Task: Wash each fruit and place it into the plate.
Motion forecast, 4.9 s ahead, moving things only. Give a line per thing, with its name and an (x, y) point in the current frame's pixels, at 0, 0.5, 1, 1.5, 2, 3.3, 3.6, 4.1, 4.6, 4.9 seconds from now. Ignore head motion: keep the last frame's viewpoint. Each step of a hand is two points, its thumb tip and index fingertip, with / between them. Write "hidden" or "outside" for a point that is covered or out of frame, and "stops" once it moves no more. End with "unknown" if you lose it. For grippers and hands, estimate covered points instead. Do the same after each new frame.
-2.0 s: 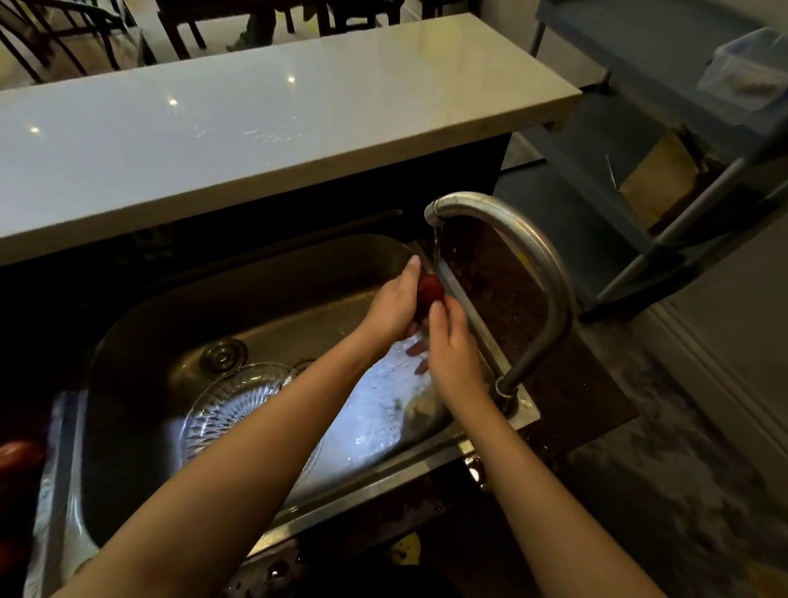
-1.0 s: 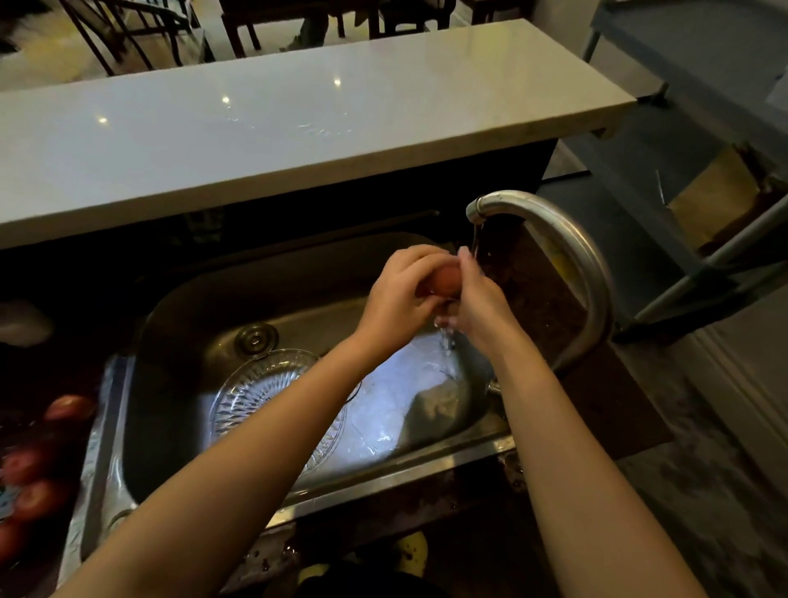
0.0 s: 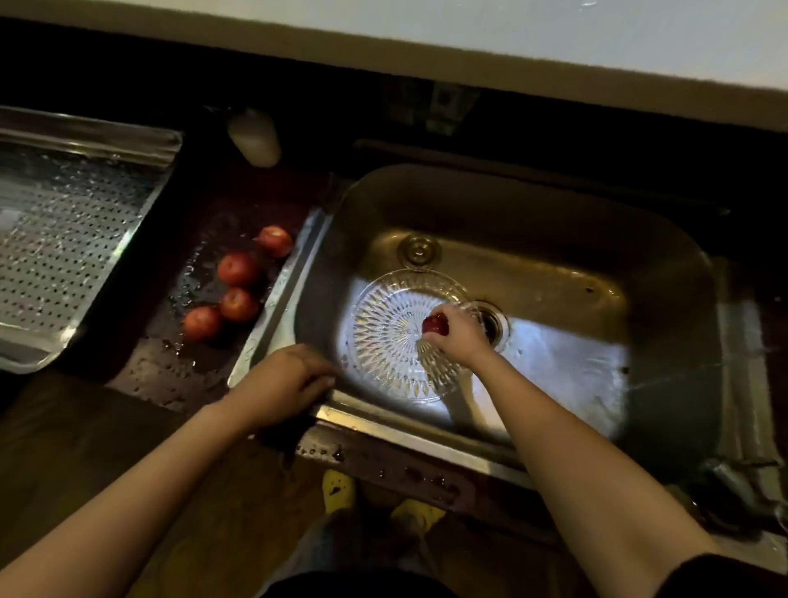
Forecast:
dark red plum: (436, 325) (409, 326) stops
small orange-red plum: (202, 323) (202, 323) (202, 323) (206, 320) (225, 341) (744, 342) (748, 336) (757, 340) outside outside
left hand: (335, 379)/(341, 372) (340, 406)/(337, 382) (304, 369)/(316, 350) (222, 334)/(197, 295) (242, 360)/(229, 314) (743, 363)/(748, 320) (751, 361)/(762, 316) (766, 361)/outside outside outside/(783, 317)
right hand: (421, 336)/(431, 316) (397, 338)/(407, 316) (322, 372)/(330, 357) (303, 397)/(324, 367) (304, 398)/(327, 371) (759, 347)/(763, 315) outside/(765, 305) outside/(760, 313) outside/(776, 301) outside/(787, 301)

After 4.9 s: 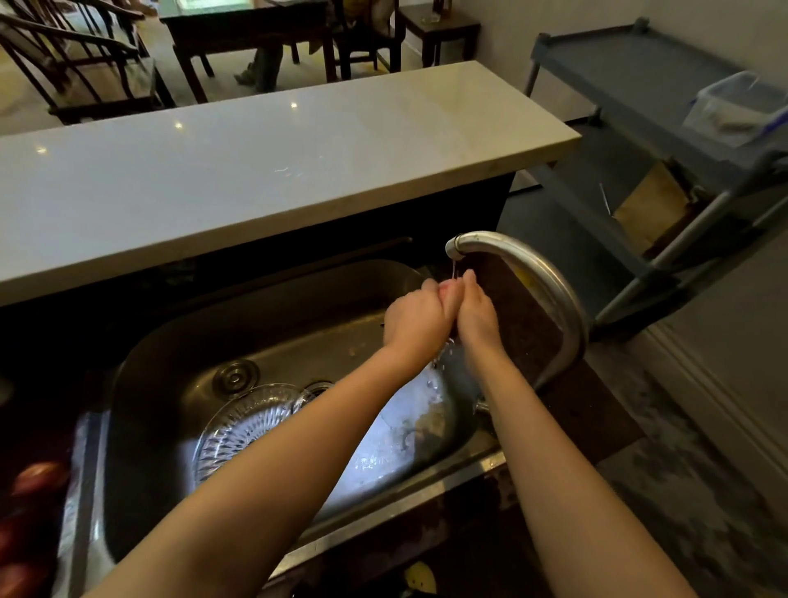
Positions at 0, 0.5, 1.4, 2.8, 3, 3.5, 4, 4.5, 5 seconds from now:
small orange-red plum: (447, 291) (450, 295) (450, 299) (266, 468) (236, 491) (233, 496) stops
orange-red plum: (17, 582) (17, 582) (17, 582) (17, 582) (17, 582) (17, 582) (20, 582) (23, 581) (214, 418)
left hand: (455, 279)/(438, 301) (455, 310)/(448, 275) (435, 278)/(462, 317) (279, 471)/(274, 459) (245, 495)/(238, 490) (249, 493)/(240, 492) (56, 552)/outside (57, 579)/(8, 570) (252, 445)/(219, 393)
right hand: (464, 274)/(438, 290) (464, 277)/(436, 288) (470, 287)/(449, 283) (290, 551)/(305, 507) (249, 581)/(278, 525) (244, 580)/(277, 531) (245, 580)/(276, 537) (231, 588)/(271, 544) (254, 505)/(261, 506)

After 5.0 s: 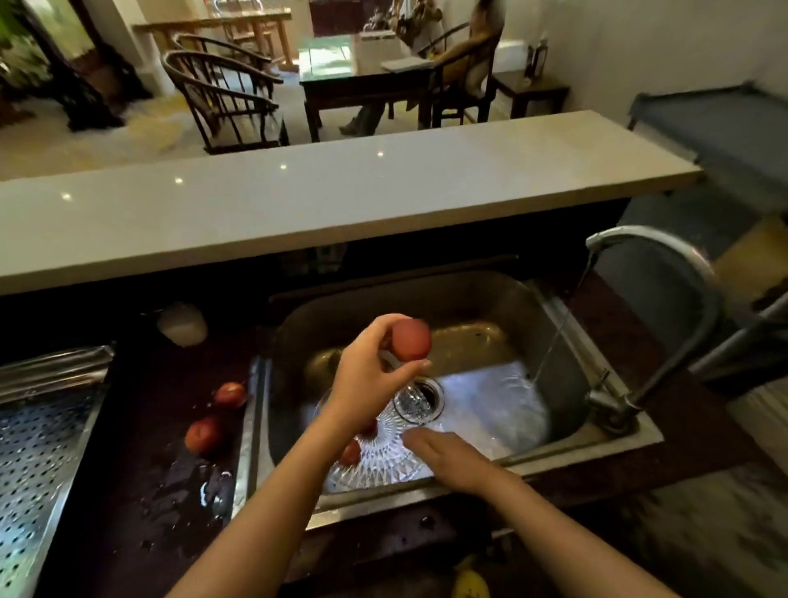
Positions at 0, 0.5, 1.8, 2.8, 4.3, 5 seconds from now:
orange-red plum: (410, 339) (571, 305) (564, 284) (560, 284) (550, 322) (472, 387)
left hand: (432, 366)/(414, 322) (581, 328)/(574, 293) (553, 277)/(550, 259) (562, 297)/(561, 266) (562, 327)/(555, 315) (483, 391)/(471, 380)
right hand: (400, 435)/(397, 445) (581, 300)/(559, 298) (574, 275)/(555, 268) (571, 274)/(551, 279) (552, 310)/(544, 323) (486, 366)/(483, 385)

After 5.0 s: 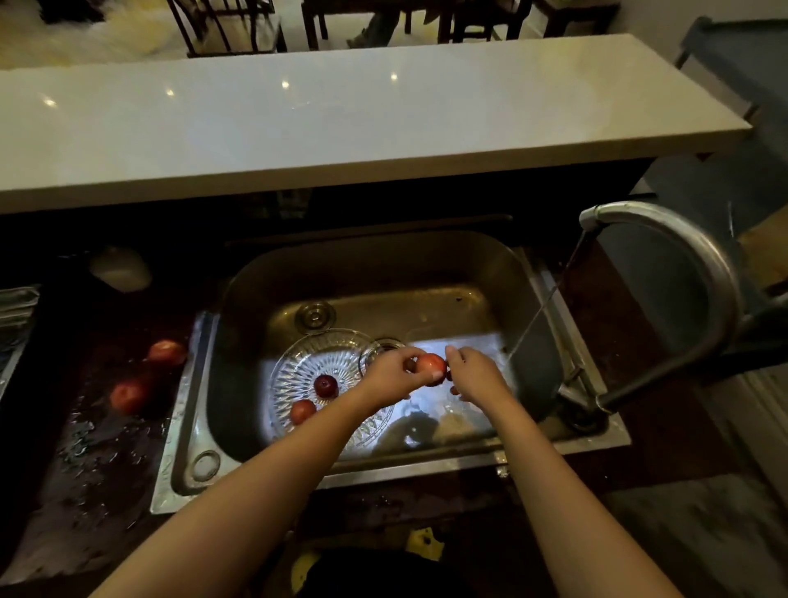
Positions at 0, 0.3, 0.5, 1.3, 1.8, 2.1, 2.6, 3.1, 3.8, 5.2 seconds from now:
orange-red plum: (430, 367) (389, 388) (349, 400) (337, 408) stops
larger red plum: (129, 396) (129, 396) (129, 396) (129, 396) (136, 390) (142, 391) (354, 339) (522, 292) (549, 273) (563, 251)
left hand: (440, 374)/(431, 358) (400, 398)/(392, 378) (358, 413)/(348, 397) (329, 398)/(328, 377) (155, 399)/(116, 376) (169, 401)/(145, 371) (379, 368)/(372, 309) (483, 312)/(488, 286) (531, 253)/(561, 263) (576, 236)/(561, 242)
right hand: (449, 345)/(445, 364) (420, 408)/(428, 403) (352, 455)/(367, 441) (334, 469)/(352, 457) (334, 465)/(348, 454) (334, 462)/(348, 456) (413, 330)/(379, 348) (542, 284)/(513, 283) (561, 256)/(533, 256) (571, 241)/(538, 256)

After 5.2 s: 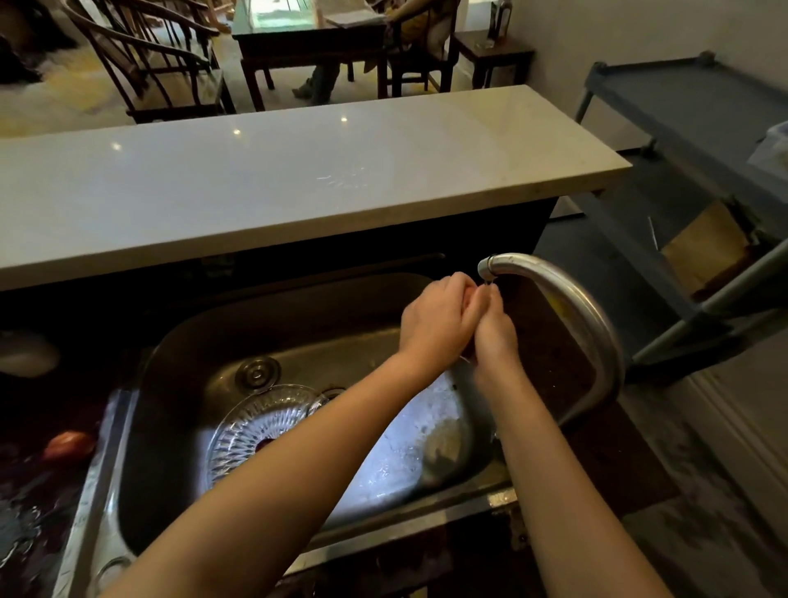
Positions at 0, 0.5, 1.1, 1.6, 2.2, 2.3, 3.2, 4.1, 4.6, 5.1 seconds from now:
larger red plum: (472, 300) (457, 305) (399, 405) (300, 446) (278, 449) (274, 458) (274, 458) hidden hidden hidden
red plum with yellow patch: (69, 448) (69, 448) (69, 448) (69, 448) (69, 448) (69, 448) (58, 402) (438, 333) (468, 314) (472, 320)
left hand: (482, 283)/(473, 288) (458, 298)/(458, 280) (387, 402)/(386, 406) (144, 540)/(130, 504) (124, 542)/(89, 505) (124, 542)/(90, 503) (133, 528)/(91, 482) (427, 319)/(440, 330) (454, 304)/(468, 313) (457, 305)/(470, 317)
right hand: (484, 285)/(455, 303) (474, 287)/(457, 294) (385, 419)/(394, 390) (302, 466)/(300, 430) (287, 447)/(279, 418) (251, 435)/(242, 402) (50, 435)/(41, 384) (434, 359)/(428, 304) (476, 330)/(472, 300) (486, 314)/(469, 308)

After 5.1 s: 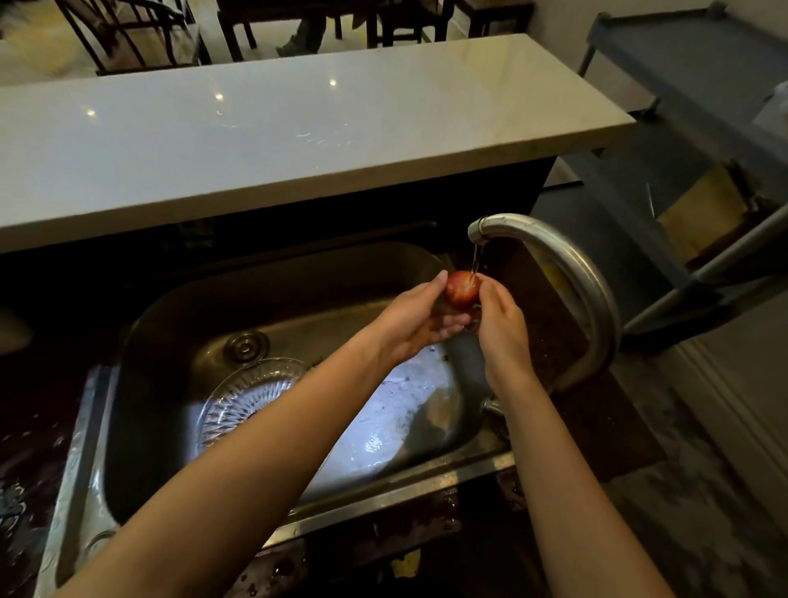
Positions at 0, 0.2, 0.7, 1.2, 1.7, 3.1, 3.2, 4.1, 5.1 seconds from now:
red plum with yellow patch: (463, 289) (467, 296) (467, 296) (451, 278) (452, 293) (413, 327) (412, 324) (304, 396) (279, 398)
metal faucet lever: (490, 402) (490, 402) (490, 402) (490, 402) (490, 402) hidden hidden (502, 380) (480, 391)
left hand: (448, 274)/(462, 286) (449, 279)/(471, 300) (448, 288)/(466, 293) (456, 290)/(446, 261) (459, 305)/(457, 265) (419, 345)/(410, 317) (418, 339)/(414, 309) (317, 408)/(304, 383) (283, 394)/(275, 387)
right hand: (478, 282)/(460, 276) (486, 286)/(469, 281) (487, 288)/(471, 272) (461, 258)/(438, 272) (461, 260)/(442, 271) (400, 324)/(407, 314) (402, 317)/(407, 311) (491, 387)/(493, 362) (480, 400)/(485, 379)

